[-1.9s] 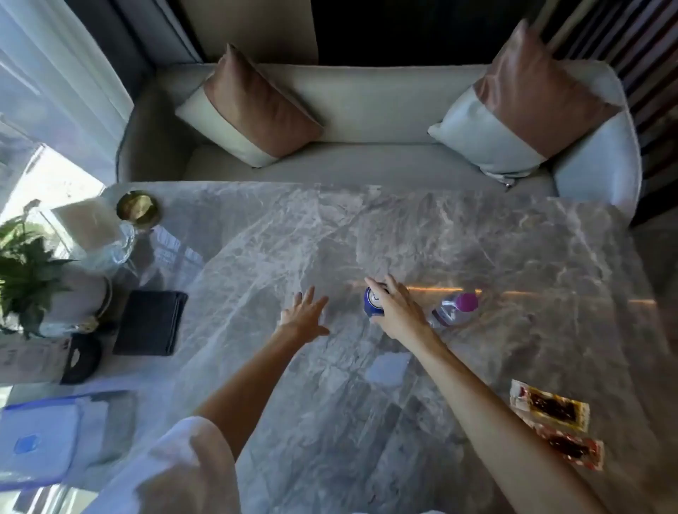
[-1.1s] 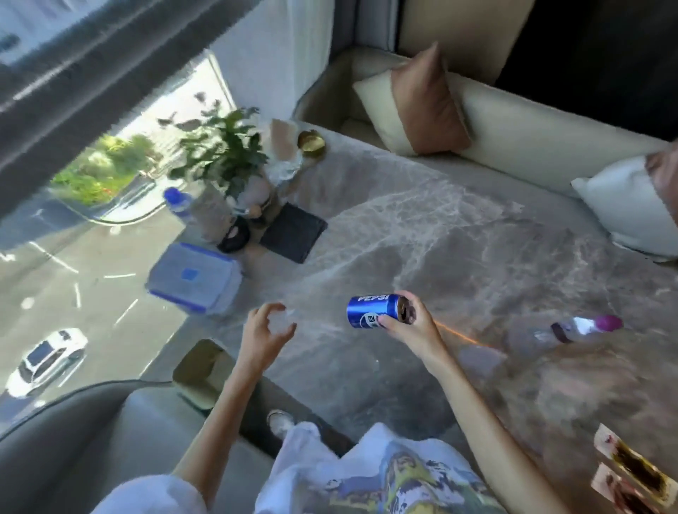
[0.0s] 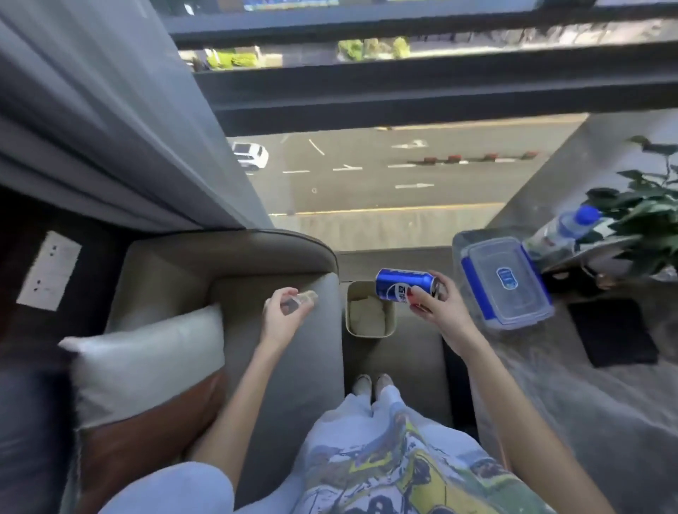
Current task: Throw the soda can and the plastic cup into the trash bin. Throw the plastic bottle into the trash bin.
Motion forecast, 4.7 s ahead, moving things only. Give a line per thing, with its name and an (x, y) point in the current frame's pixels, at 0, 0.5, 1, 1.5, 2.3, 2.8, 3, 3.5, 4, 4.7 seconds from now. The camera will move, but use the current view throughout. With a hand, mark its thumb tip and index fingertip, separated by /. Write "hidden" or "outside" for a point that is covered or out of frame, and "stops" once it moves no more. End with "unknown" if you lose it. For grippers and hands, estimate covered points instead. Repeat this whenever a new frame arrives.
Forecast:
blue Pepsi can: (407, 286) (398, 303) (375, 314) (367, 320) stops
small clear plastic cup: (300, 303) (357, 303) (363, 319) hidden hidden hidden hidden hidden hidden hidden
left hand: (312, 304)/(300, 294) (357, 297)/(351, 304) (358, 309)/(363, 317) (368, 317)/(364, 319) (419, 336)/(408, 314) outside/(637, 504) outside outside outside outside
right hand: (411, 290)/(428, 273) (397, 302)/(412, 310) (373, 315)/(382, 322) (370, 321)/(374, 318) (438, 355)/(449, 331) outside outside outside outside outside

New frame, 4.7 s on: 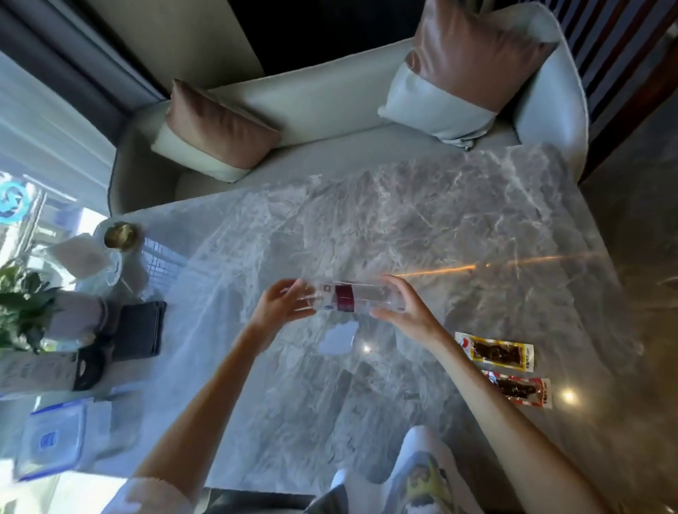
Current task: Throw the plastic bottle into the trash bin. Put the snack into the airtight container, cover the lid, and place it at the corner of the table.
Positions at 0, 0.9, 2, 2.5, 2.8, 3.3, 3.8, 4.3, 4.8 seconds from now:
clear plastic bottle with purple cap: (347, 297) outside outside (161, 496) (191, 478) (198, 470) stops
left hand: (302, 284)/(309, 288) outside outside outside (174, 494)/(185, 494) (179, 492)/(182, 486) outside outside/(138, 511) (196, 416)/(198, 385)
right hand: (370, 312)/(377, 281) outside/(84, 480) outside (162, 482)/(174, 470) (194, 469)/(199, 461) (192, 482)/(196, 471) outside (196, 499)/(189, 460) (267, 435)/(292, 396)

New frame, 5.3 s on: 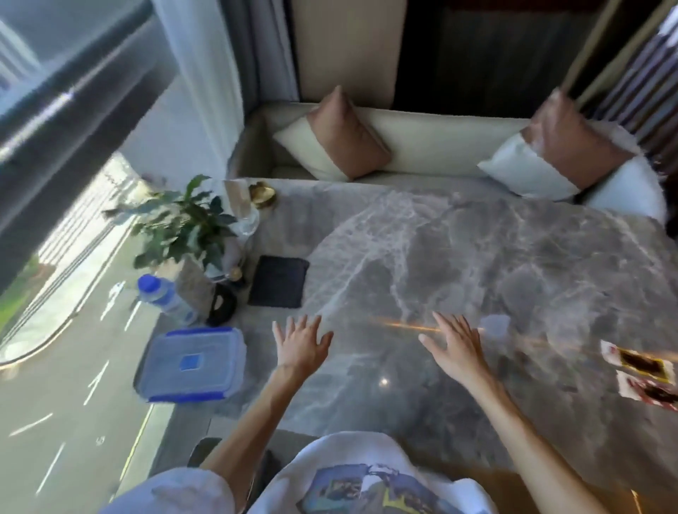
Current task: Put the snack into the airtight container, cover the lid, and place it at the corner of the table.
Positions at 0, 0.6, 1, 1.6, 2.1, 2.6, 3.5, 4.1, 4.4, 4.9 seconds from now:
clear food container with blue clips: (194, 367) (197, 366) (253, 354) (472, 396) (480, 403) (502, 406) (501, 407) (505, 403) (510, 402) (480, 396)
clear container lid with blue label: (191, 362) (191, 361) (252, 349) (473, 392) (476, 398) (499, 400) (498, 401) (500, 396) (509, 395) (608, 432)
left hand: (330, 330)/(318, 315) (132, 365)/(134, 374) (205, 368)/(206, 367) (439, 414)/(424, 392) (450, 416)/(432, 422) (480, 393)/(477, 392) (468, 401)/(477, 403) (481, 411)/(494, 409) (478, 381)/(477, 391) (482, 418)/(456, 409)
right hand: (422, 337)/(435, 314) (217, 358)/(246, 335) (286, 341)/(289, 339) (531, 403)/(529, 388) (501, 356)/(492, 344) (545, 405)/(539, 403) (562, 410)/(546, 416) (544, 401)/(544, 387) (560, 399)/(558, 384) (661, 447)/(667, 432)

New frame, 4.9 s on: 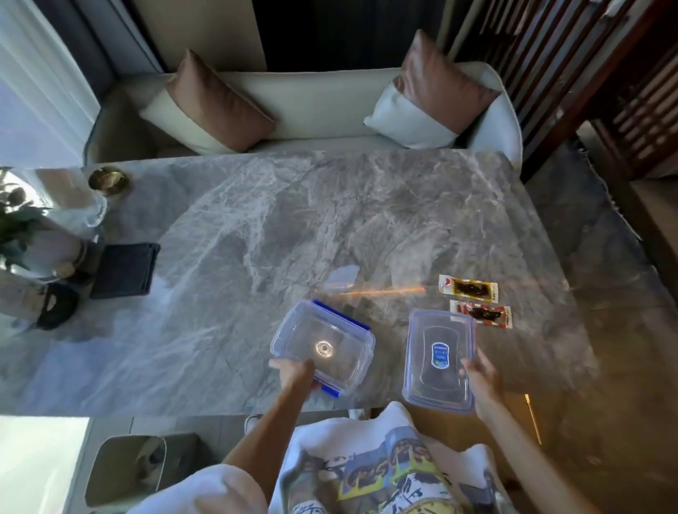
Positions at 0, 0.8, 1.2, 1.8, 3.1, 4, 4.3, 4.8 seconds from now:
clear container lid with blue label: (440, 357) (386, 348) stops
red snack packet: (482, 314) (482, 314) (482, 314) (476, 314) (460, 297) (459, 300) (421, 303) (323, 327)
yellow snack packet: (468, 288) (468, 288) (468, 288) (468, 288) hidden hidden (442, 307) hidden
left hand: (308, 368)/(290, 364) (317, 370)/(311, 382) (294, 361)/(264, 362) (427, 299)/(422, 298) (457, 287)/(447, 279) (462, 294)/(456, 288) (422, 304)/(422, 300) (296, 327)/(298, 326)
right hand: (463, 362)/(474, 348) (396, 360)/(414, 333) (395, 360)/(405, 331) (512, 307)/(508, 304) (496, 290)/(495, 283) (498, 285)/(492, 281) (463, 283)/(455, 278) (362, 317)/(354, 303)

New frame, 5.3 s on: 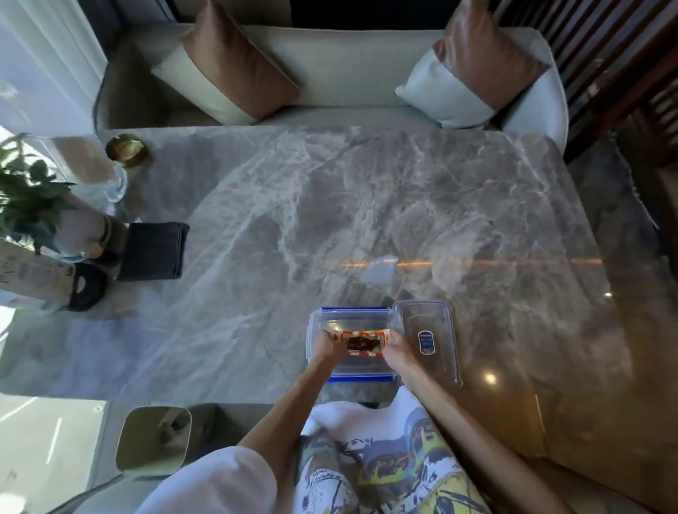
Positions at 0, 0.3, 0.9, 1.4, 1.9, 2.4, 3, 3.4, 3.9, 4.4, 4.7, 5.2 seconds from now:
clear container lid with blue label: (426, 342) (426, 342) (426, 342) (425, 343) (422, 343) (424, 291) (357, 338) stops
left hand: (336, 345)/(343, 345) (338, 344)/(337, 340) (337, 346)/(338, 347) (389, 306)/(397, 299) (420, 315)/(425, 298) (397, 268)/(386, 258) (321, 337)/(313, 337) (319, 340)/(307, 331) (320, 337)/(309, 328) (341, 318)/(341, 297) (350, 313)/(354, 300) (349, 312)/(358, 299)
right hand: (389, 349)/(382, 329) (381, 351)/(375, 333) (381, 352)/(385, 321) (444, 355)/(442, 346) (431, 389)/(438, 385) (459, 317)/(478, 298) (402, 344)/(405, 318) (400, 347)/(405, 324) (399, 346)/(405, 322) (377, 352)/(376, 311) stops

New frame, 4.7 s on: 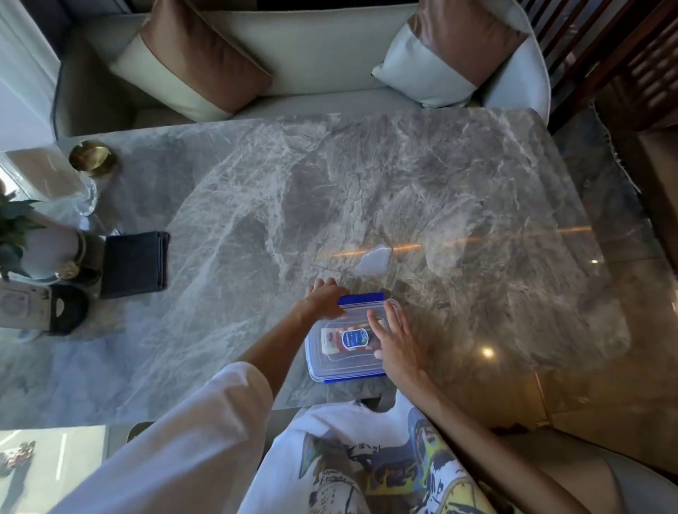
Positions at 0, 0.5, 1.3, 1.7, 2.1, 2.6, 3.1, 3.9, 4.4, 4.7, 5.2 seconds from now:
clear food container with blue clips: (355, 340) (355, 340) (355, 340) (355, 340) (355, 340) (355, 340) (358, 342) (331, 348) (177, 373) (56, 390) (25, 383)
clear container lid with blue label: (355, 338) (354, 338) (358, 337) (356, 339) (356, 339) (356, 339) (357, 341) (328, 347) (165, 373) (35, 392) (3, 384)
red snack packet: (347, 340) (347, 340) (347, 340) hidden hidden hidden (354, 334) (331, 342) (197, 364) (90, 378) (66, 370)
left hand: (346, 310)/(349, 296) (345, 309)/(354, 295) (347, 384)/(346, 337) (346, 382)/(348, 337) (337, 383)/(348, 336) (347, 379)/(348, 337) (324, 347)/(306, 327) (300, 368)/(288, 359) (126, 398)/(125, 390) outside outside
right hand: (377, 348)/(372, 306) (376, 349)/(371, 307) (380, 355)/(411, 330) (383, 390)/(376, 340) (385, 399)/(379, 349) (373, 384)/(374, 340) (394, 345)/(402, 315) (368, 341)/(372, 326) (206, 367)/(218, 350) (81, 379)/(94, 361) (45, 375)/(67, 358)

